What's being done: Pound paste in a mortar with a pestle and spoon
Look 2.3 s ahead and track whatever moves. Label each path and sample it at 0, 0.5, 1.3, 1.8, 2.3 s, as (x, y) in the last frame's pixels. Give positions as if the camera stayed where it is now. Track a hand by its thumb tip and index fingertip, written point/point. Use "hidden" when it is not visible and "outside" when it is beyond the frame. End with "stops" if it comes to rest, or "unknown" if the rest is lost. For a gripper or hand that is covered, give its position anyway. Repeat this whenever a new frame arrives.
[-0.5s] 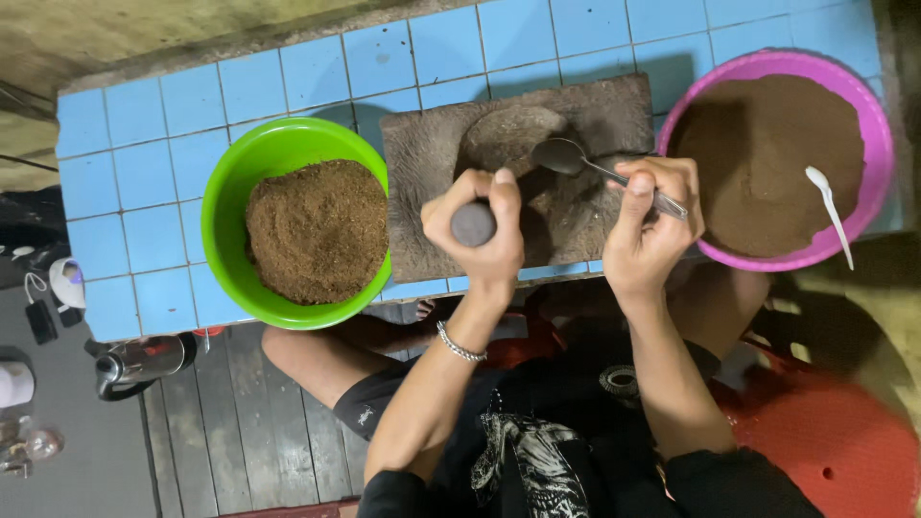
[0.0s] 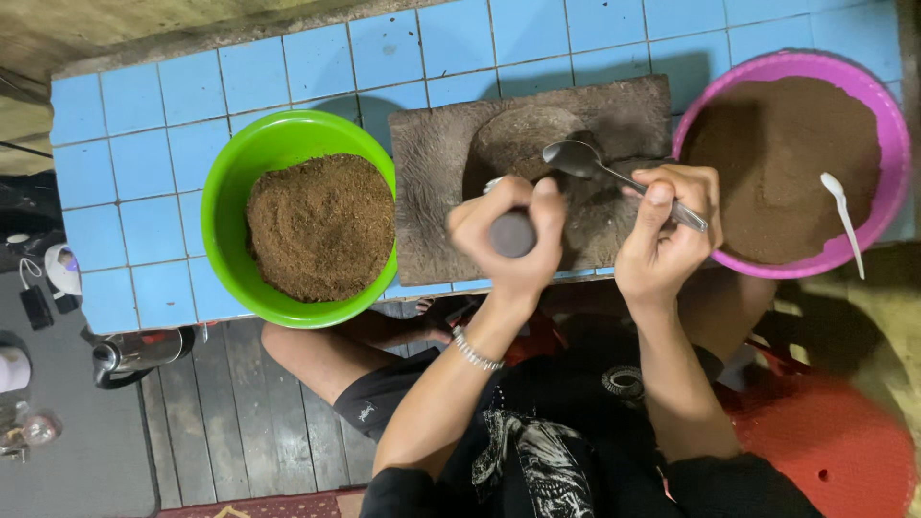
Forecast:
dark grey pestle: (512, 233) (491, 256) (490, 252) (518, 246) (453, 258)
left hand: (539, 177)/(538, 225) (519, 198)/(517, 248) (526, 201)/(520, 244) (538, 196)/(536, 242) (510, 200)/(498, 252)

